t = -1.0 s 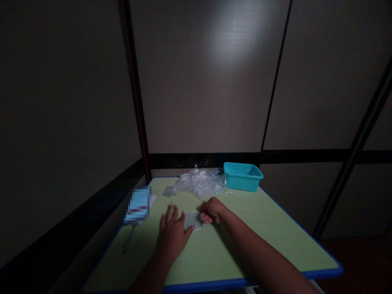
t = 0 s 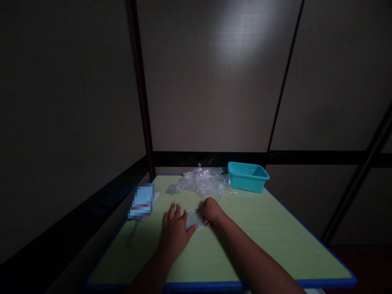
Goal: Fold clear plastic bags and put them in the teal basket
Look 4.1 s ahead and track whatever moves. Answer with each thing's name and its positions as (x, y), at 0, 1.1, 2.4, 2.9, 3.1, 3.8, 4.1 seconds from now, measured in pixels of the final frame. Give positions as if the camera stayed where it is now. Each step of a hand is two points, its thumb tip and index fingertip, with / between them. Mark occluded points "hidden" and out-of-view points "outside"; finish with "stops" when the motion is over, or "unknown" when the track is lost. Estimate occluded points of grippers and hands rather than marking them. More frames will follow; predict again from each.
small folded clear plastic bag: (195, 220) (194, 218) (194, 203) stops
left hand: (194, 225)/(187, 212) (194, 226)/(187, 212) (191, 199)/(191, 200) (191, 200)/(192, 201) (190, 199)/(191, 199) (189, 198)/(192, 192) (186, 195)/(190, 192)
right hand: (197, 212)/(202, 214) (198, 213)/(198, 212) (200, 202)/(204, 204) (200, 203)/(201, 206) (198, 202)/(200, 208) (195, 202)/(194, 206) (194, 204)/(194, 208)

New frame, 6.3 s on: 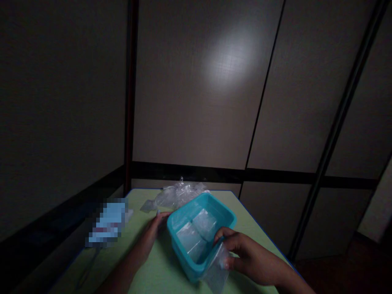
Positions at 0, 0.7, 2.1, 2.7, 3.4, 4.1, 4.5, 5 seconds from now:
small folded clear plastic bag: (217, 267) (219, 217) (179, 234) (181, 238) (177, 236) (177, 235) (178, 236) (180, 236)
teal plastic basket: (200, 234) (185, 240) stops
right hand: (225, 263)/(223, 266) (225, 216)/(219, 217) (182, 240)/(184, 232) (174, 240)/(175, 233) (180, 243)/(180, 238) (180, 245)/(177, 238) (186, 248)/(183, 235) (189, 251)/(182, 243)

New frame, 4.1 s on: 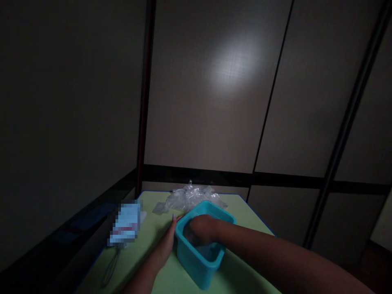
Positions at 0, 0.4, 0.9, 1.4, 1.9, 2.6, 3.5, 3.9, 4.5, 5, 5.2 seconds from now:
small folded clear plastic bag: (192, 237) (194, 238) (194, 239) (197, 241) (198, 241) (197, 243) (198, 247) hidden hidden hidden hidden
teal plastic basket: (203, 244) (203, 243) (203, 244) (202, 243) (202, 244) (203, 244) (205, 245) (215, 243) (254, 208) (236, 200) (240, 200)
left hand: (175, 216)/(187, 214) (175, 216)/(188, 214) (176, 216)/(188, 215) (174, 216)/(187, 215) (174, 215)/(187, 214) (173, 215)/(186, 215) (168, 213)/(183, 217) (168, 213)/(182, 218) (177, 218)/(180, 225) stops
right hand: (195, 247)/(191, 240) (201, 250)/(197, 237) (204, 253)/(196, 246) (203, 240)/(195, 238) (209, 231)/(203, 231) (201, 245)/(192, 250) (221, 293)/(211, 263) (222, 269)/(228, 268) (249, 215)/(247, 211) (231, 205)/(231, 198) (213, 202)/(212, 192)

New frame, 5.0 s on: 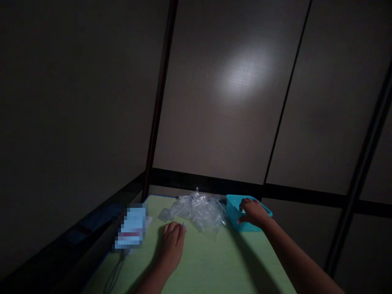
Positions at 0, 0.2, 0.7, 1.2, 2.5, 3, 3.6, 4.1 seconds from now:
large clear plastic bag: hidden hidden hidden (205, 218) (193, 234) (187, 240) (192, 239) (192, 241)
left hand: (184, 227)/(186, 235) (184, 227)/(186, 236) (182, 227)/(186, 234) (188, 231)/(188, 226) (185, 218)/(184, 223) (183, 219)/(184, 221) (184, 225)/(179, 224) (181, 224)/(178, 224)
right hand: (240, 219)/(240, 210) (221, 213)/(220, 202) (202, 218)/(200, 213) (220, 209)/(209, 209) (219, 210)/(215, 208) (204, 224)/(203, 229) (210, 219)/(210, 215) (212, 219)/(211, 228)

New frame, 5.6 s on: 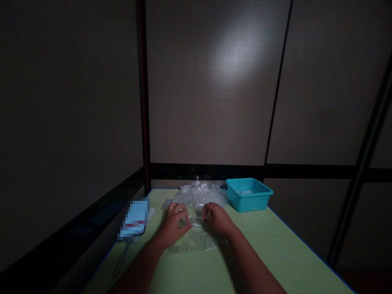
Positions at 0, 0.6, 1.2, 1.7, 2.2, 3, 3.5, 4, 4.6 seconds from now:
large clear plastic bag: (194, 228) (191, 229) (190, 228) (193, 230) (193, 230) (191, 234) (188, 237) (192, 243) (189, 236)
left hand: (191, 224)/(189, 223) (185, 215)/(184, 212) (182, 208)/(183, 214) (192, 233)/(186, 231) (186, 220)/(185, 220) (176, 261)/(175, 258) (168, 257)/(170, 258) (168, 271)/(171, 248) (168, 292)/(170, 256)
right hand: (205, 217)/(203, 216) (199, 252)/(193, 219) (197, 245)/(193, 218) (201, 226)/(198, 219) (202, 221)/(199, 215) (197, 224)/(200, 227) (197, 220)/(199, 223) (194, 222)/(195, 225) (173, 258)/(170, 232)

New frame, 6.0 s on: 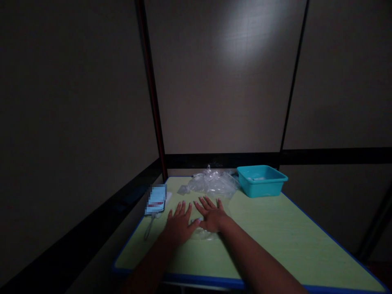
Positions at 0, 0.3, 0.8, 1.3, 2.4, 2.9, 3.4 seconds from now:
left hand: (198, 220)/(192, 204) (195, 216)/(189, 203) (193, 218)/(196, 209) (188, 260)/(195, 246) (183, 249)/(188, 240) (184, 250)/(187, 234) (184, 249)/(187, 233)
right hand: (196, 223)/(196, 202) (203, 204)/(202, 191) (222, 204)/(226, 201) (222, 203)/(224, 202) (212, 208)/(213, 202) (210, 231)/(206, 223) (218, 252)/(211, 231)

